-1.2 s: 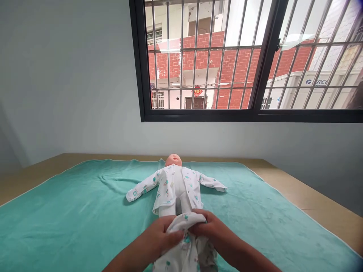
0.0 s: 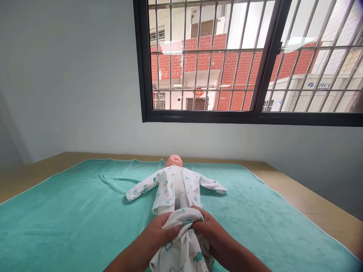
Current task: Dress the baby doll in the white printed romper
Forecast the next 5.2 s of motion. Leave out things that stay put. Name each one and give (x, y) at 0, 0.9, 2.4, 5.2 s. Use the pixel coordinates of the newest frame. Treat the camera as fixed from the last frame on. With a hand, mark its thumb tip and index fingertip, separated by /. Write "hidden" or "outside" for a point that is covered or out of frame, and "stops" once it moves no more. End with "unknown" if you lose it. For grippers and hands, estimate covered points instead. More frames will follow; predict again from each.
right hand: (188, 231)/(183, 219) (187, 226)/(184, 221) (178, 246)/(173, 230) unknown

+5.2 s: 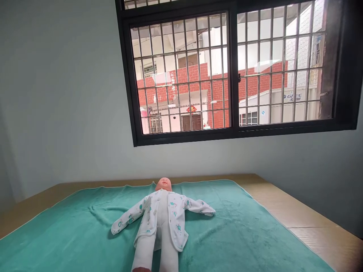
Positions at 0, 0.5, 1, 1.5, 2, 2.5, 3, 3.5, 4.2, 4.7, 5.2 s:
white printed baby pants: hidden hidden outside outside outside (127, 263) (127, 263) (127, 263) outside outside (140, 260)
white printed baby top: (162, 212) (162, 212) (162, 212) (162, 212) (162, 212) (161, 209) (162, 213) (156, 214) (148, 208) stops
baby doll: hidden hidden (159, 216) (153, 216) (149, 206) stops

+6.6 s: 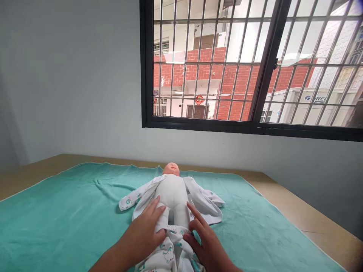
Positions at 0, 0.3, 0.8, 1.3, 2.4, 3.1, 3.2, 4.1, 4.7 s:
white printed baby pants: (173, 251) (172, 237) (172, 220) (171, 228) (171, 209) (170, 218) (169, 217) (172, 215) (171, 219)
left hand: (159, 230)/(165, 208) (158, 223)/(166, 209) (158, 209)/(158, 209) (154, 226)/(149, 223) (160, 190)/(160, 193) (159, 193)/(160, 190) (160, 192)/(160, 192) (162, 191)/(157, 199) (160, 203)/(159, 201)
right hand: (185, 234)/(189, 237) (184, 223)/(187, 227) (180, 200)/(183, 205) (178, 213)/(174, 200) (177, 187)/(177, 189) (179, 189)/(179, 190) (180, 187)/(180, 189) (177, 188)/(178, 189) (172, 186)/(173, 187)

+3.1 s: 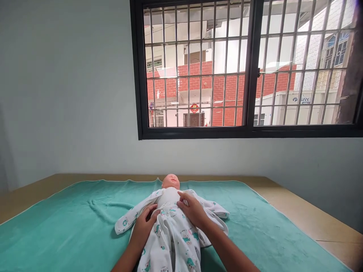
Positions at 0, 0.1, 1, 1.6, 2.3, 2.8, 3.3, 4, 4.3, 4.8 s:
white printed baby pants: (170, 239) (169, 238) (172, 234) (171, 240) (172, 237) (173, 236) (168, 232) (170, 235) stops
left hand: (158, 209)/(158, 206) (158, 208)/(158, 208) (160, 207)/(155, 216) (158, 221)/(157, 218) (156, 206)/(153, 213) (157, 208)/(156, 212) (157, 205)/(152, 207) (154, 214)/(154, 219) (152, 214)/(154, 219) (151, 230)/(156, 220)
right hand: (178, 203)/(179, 205) (179, 201)/(179, 202) (176, 202)/(177, 203) (171, 201)/(171, 201) (185, 210)/(184, 210) (185, 207)/(185, 206) (180, 197)/(183, 201) (184, 205)/(189, 213) (188, 217)/(188, 214) (189, 222)/(188, 216)

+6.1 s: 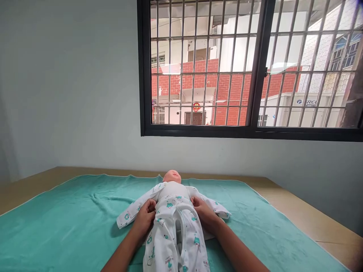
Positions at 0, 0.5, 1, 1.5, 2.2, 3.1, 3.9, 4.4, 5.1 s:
white printed baby pants: (176, 233) (176, 235) (172, 235) (172, 238) (172, 242) (172, 230) stops
left hand: (160, 214)/(155, 210) (155, 217)/(155, 211) (155, 210)/(156, 207) (158, 207)/(157, 209) (156, 205)/(154, 209) (155, 196)/(155, 196) (152, 198)/(157, 195) (139, 200)/(147, 191) (155, 212)/(156, 206)
right hand: (189, 212)/(193, 206) (189, 211)/(194, 206) (191, 212)/(190, 206) (188, 204)/(190, 207) (188, 208)/(190, 207) (184, 193)/(185, 193) (184, 193)/(186, 198) (186, 196)/(187, 203) (189, 209)/(186, 211)

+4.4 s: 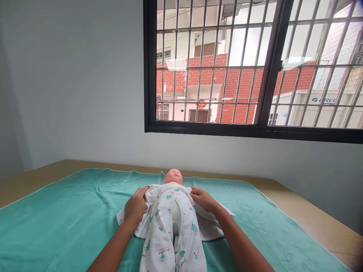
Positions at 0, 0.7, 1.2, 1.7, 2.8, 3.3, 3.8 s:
white printed baby pants: (173, 228) (174, 227) (174, 225) (175, 226) (174, 227) (174, 227) (174, 242)
left hand: (142, 195)/(149, 188) (157, 209)/(158, 203) unknown
right hand: (189, 194)/(190, 201) (191, 208)/(189, 210) (189, 205)/(186, 206) (189, 203)/(189, 202) (183, 202)/(181, 186) (186, 198)/(183, 187) (193, 206)/(187, 195)

